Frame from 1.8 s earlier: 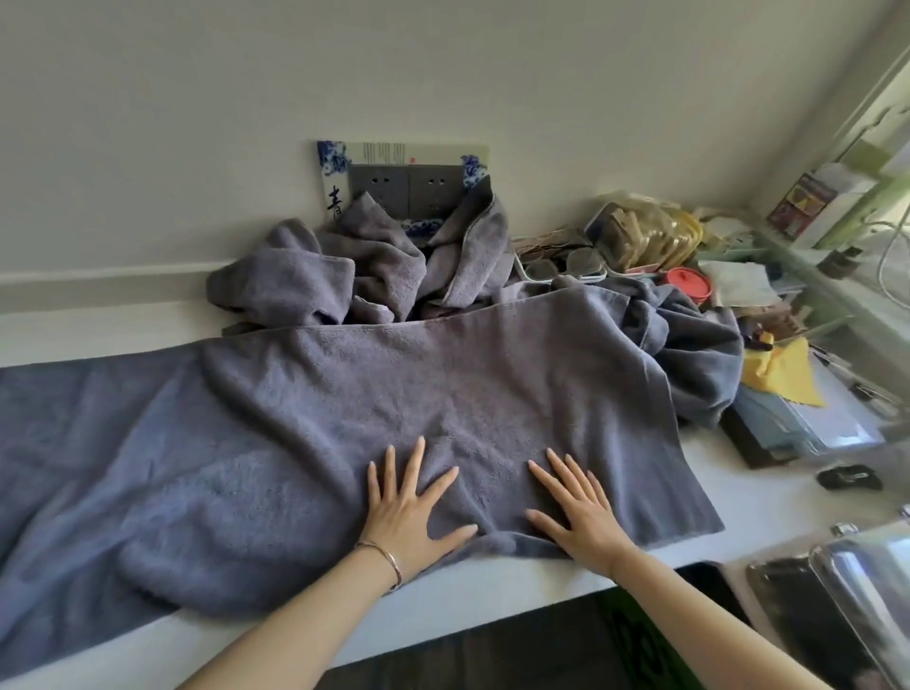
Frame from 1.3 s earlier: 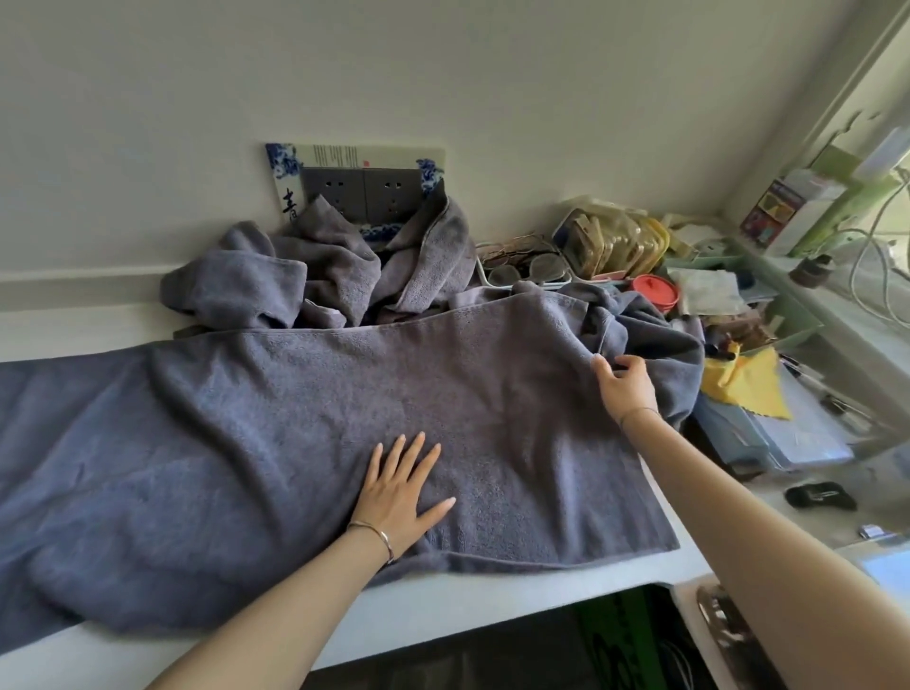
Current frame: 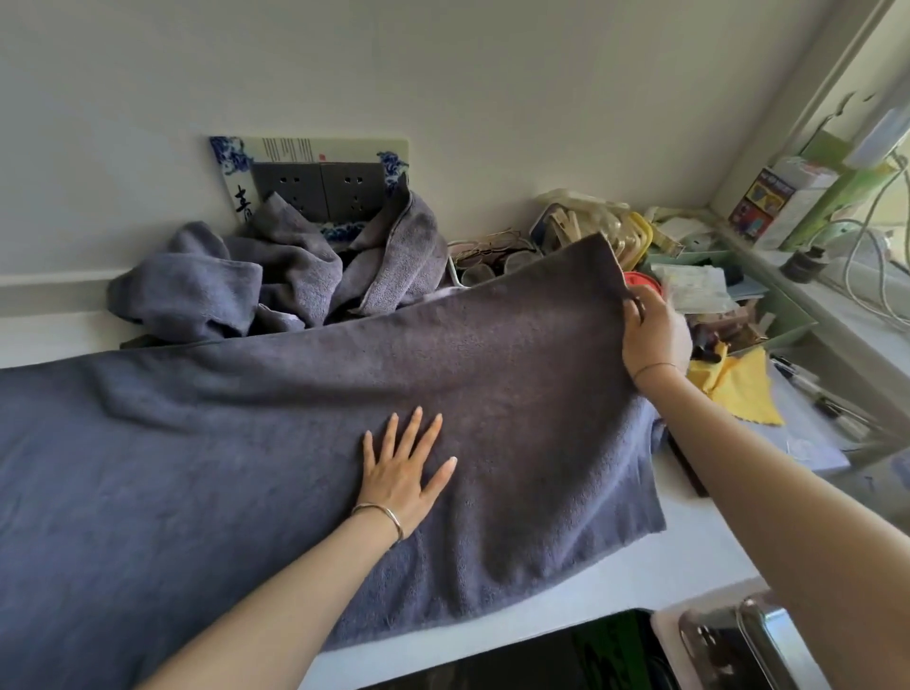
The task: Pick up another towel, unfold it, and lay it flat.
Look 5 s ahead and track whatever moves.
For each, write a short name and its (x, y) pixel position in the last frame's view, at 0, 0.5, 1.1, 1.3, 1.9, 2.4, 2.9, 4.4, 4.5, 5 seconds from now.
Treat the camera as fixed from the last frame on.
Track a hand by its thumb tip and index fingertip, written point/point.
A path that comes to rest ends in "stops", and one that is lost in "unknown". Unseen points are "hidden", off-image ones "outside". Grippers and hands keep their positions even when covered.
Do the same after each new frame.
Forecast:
large gray-purple towel: (263, 484) (272, 490) (203, 499) (203, 499) (203, 499) (113, 518) (117, 514) (238, 490) stops
left hand: (447, 464)/(433, 409) (481, 498)/(462, 465) (419, 535)/(413, 458) (286, 548)/(295, 466) outside outside outside (123, 520)/(132, 468) (179, 510)/(183, 456) (389, 451)/(371, 407)
right hand: (633, 297)/(628, 285) (596, 372)/(623, 375) (522, 413)/(548, 368) (383, 473)/(409, 421) outside outside outside (254, 523)/(284, 462) (318, 514)/(353, 453) (557, 430)/(611, 390)

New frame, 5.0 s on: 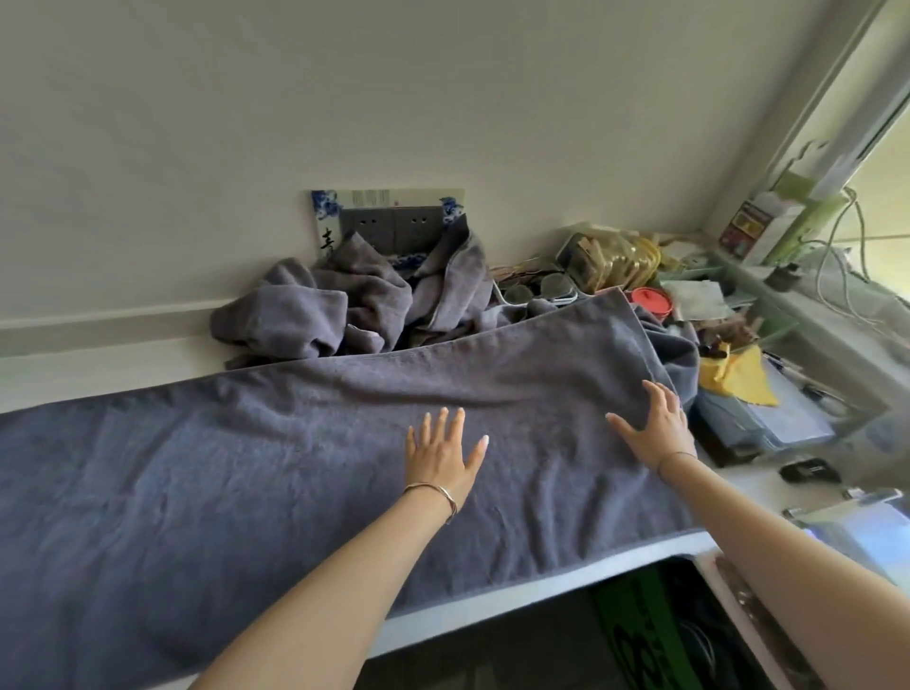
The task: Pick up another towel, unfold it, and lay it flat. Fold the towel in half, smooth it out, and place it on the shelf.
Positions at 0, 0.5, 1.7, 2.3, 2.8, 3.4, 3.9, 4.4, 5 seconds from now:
large gray-purple towel: (313, 491) (313, 497) (243, 523) (282, 528) (288, 546) (241, 561) (239, 564) (262, 574) (277, 559)
left hand: (482, 435)/(458, 403) (505, 430)/(480, 405) (44, 479)/(54, 452) (28, 586)/(2, 568) (134, 527)/(92, 504) (346, 419)/(343, 403) (307, 406)/(294, 386) (187, 522)/(191, 533) (176, 589)/(135, 608)
right hand: (608, 415)/(646, 382) (629, 374)/(640, 373) (19, 404)/(6, 367) (187, 483)/(182, 475) (274, 449)/(272, 448) (395, 405)/(400, 410) (383, 365)/(383, 365) (209, 441)/(213, 432) (178, 461)/(208, 427)

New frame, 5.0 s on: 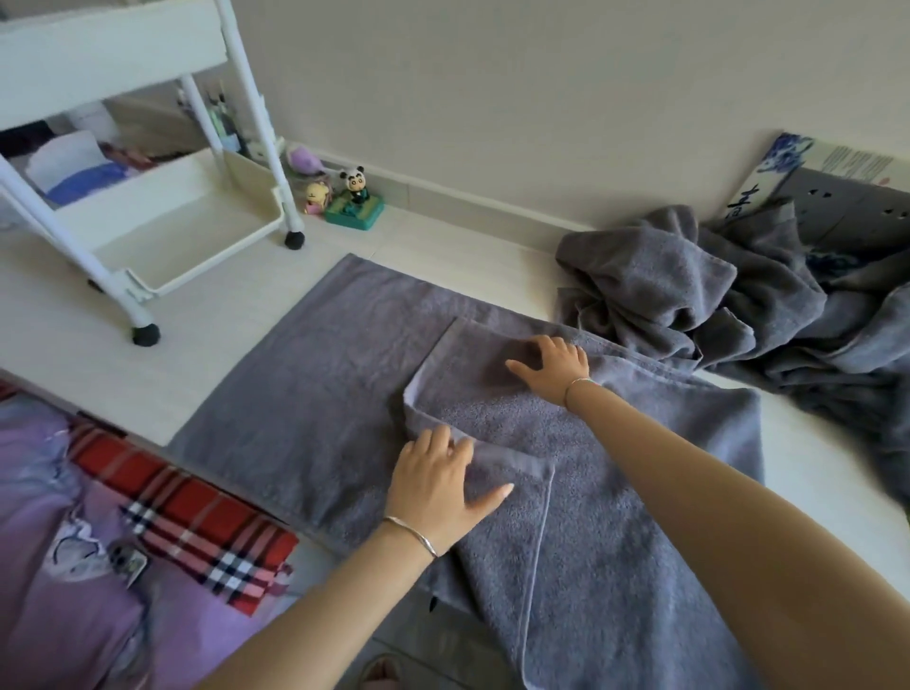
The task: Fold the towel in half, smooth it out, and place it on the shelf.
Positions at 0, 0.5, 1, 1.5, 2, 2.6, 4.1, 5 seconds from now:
large gray-purple towel: (476, 469) (494, 464) (476, 404) (426, 409) (407, 395) (396, 397) (405, 415) (399, 428)
left hand: (508, 485)/(461, 474) (531, 512)/(515, 513) (318, 340)/(329, 331) (240, 409)/(222, 411) (233, 406)/(222, 406) (222, 421)/(226, 418) (342, 500)/(317, 454) (411, 489)/(411, 458)
right hand: (507, 360)/(530, 341) (498, 357)/(522, 357) (483, 163)/(484, 186) (389, 274)/(403, 274) (343, 253)/(368, 257) (344, 253)/(348, 258) (465, 561)/(493, 535) (508, 569)/(508, 558)

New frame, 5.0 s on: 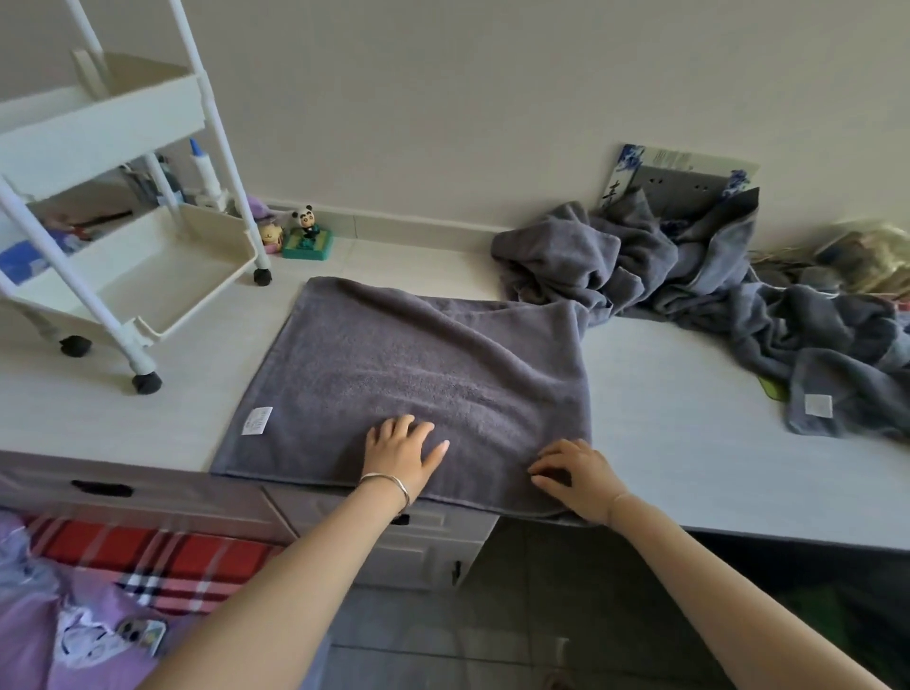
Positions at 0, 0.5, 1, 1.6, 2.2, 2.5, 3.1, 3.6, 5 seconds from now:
large gray-purple towel: (419, 398) (425, 392) (424, 375) (442, 377) (442, 371) (429, 382) (421, 394) (433, 395) (388, 384)
left hand: (442, 442)/(430, 424) (495, 331)/(484, 321) (510, 295)/(499, 301) (503, 311)/(491, 290) (569, 387)/(565, 369) (580, 442)/(585, 425) (538, 449)/(549, 434) (556, 443)/(544, 431) (382, 349)/(407, 361)
right hand: (533, 473)/(529, 470) (583, 342)/(583, 335) (534, 313)/(528, 293) (576, 314)/(609, 307) (623, 366)/(603, 381) (623, 403)/(587, 409) (562, 521)/(551, 500) (630, 499)/(625, 478) (432, 341)/(424, 328)

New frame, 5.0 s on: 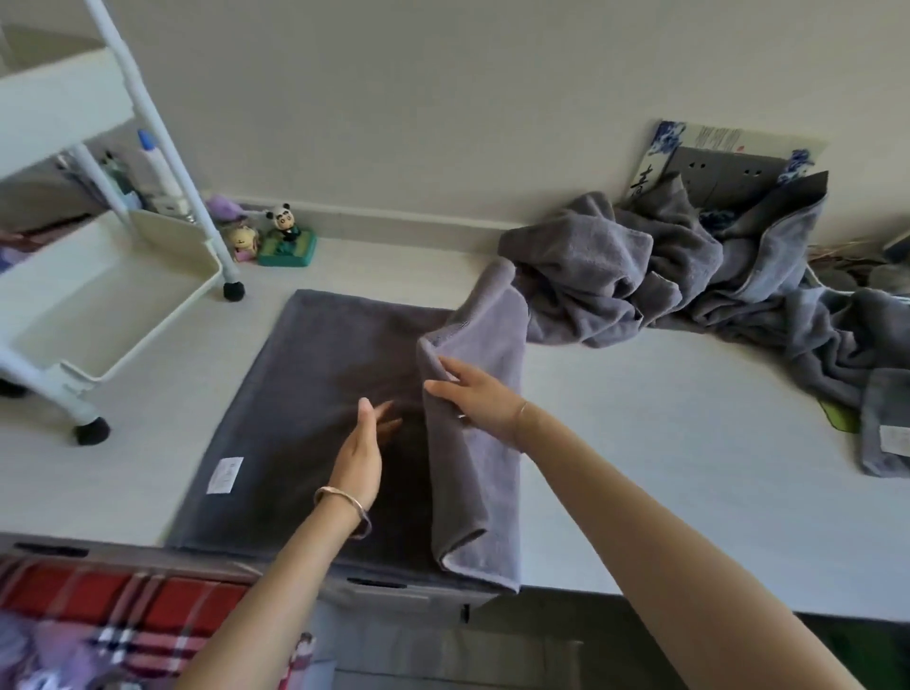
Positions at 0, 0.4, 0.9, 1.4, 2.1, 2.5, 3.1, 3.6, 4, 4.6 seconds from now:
large gray-purple towel: (377, 434) (380, 439) (452, 441) (449, 423) (438, 397) (391, 435) stops
left hand: (366, 395)/(401, 401) (396, 409)/(384, 413) (432, 442)/(420, 408) (388, 372)/(379, 371) (393, 326)/(375, 313) (348, 350)/(337, 338) (323, 331)/(309, 333) (362, 372)/(368, 369) (354, 362)/(341, 332) (350, 452)/(350, 427)
right hand: (429, 382)/(420, 361) (478, 397)/(472, 395) (505, 469)/(498, 453) (538, 364)/(543, 365) (480, 305)/(487, 309) (471, 367)/(484, 357) (511, 355)/(521, 357) (401, 370)/(408, 355) (467, 397)/(500, 373) (400, 470)/(420, 430)

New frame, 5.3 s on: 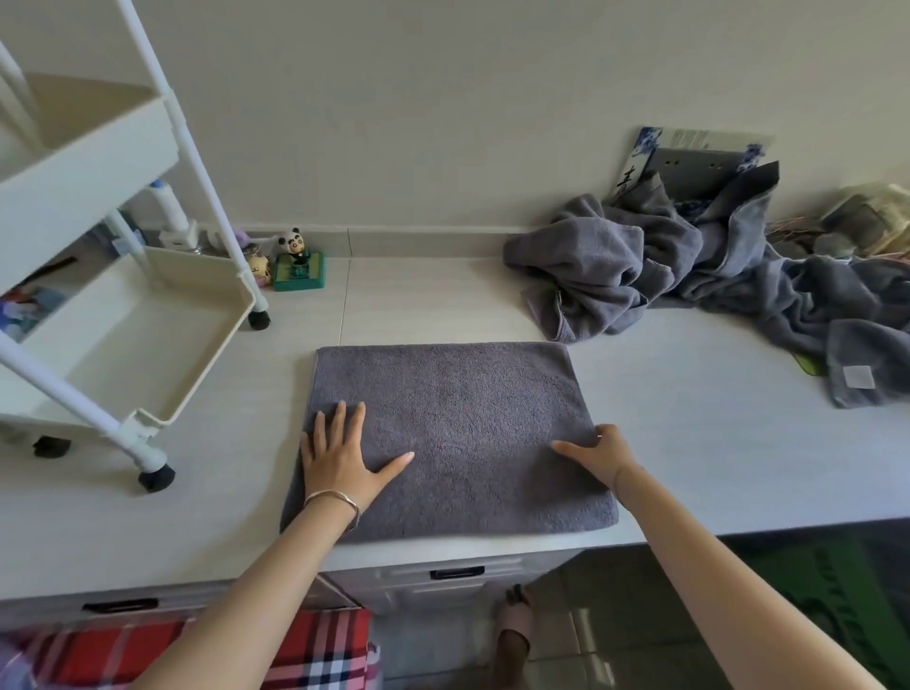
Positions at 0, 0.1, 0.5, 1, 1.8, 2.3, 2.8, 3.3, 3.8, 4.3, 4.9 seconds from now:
large gray-purple towel: (448, 441) (450, 439) (455, 436) (395, 425) (390, 434) (442, 436) (444, 438) (446, 436) (462, 425) (515, 414) (506, 393)
left hand: (411, 454)/(360, 400) (399, 441)/(337, 399) (345, 421)/(313, 404) (294, 403)/(327, 399) (375, 428)/(378, 432) (411, 415)/(393, 403) (423, 419)/(396, 374) (415, 411)/(415, 378) (441, 414)/(406, 414) (468, 372)/(439, 344) (460, 329)/(417, 358)
right hand: (549, 443)/(587, 434) (550, 438)/(575, 442) (556, 405)/(553, 402) (382, 380)/(393, 351) (406, 379)/(402, 378) (472, 407)/(495, 425) (463, 400)/(474, 367) (492, 402)/(502, 389) (481, 388)/(476, 398) (551, 410)/(615, 394) (560, 385)/(558, 409)

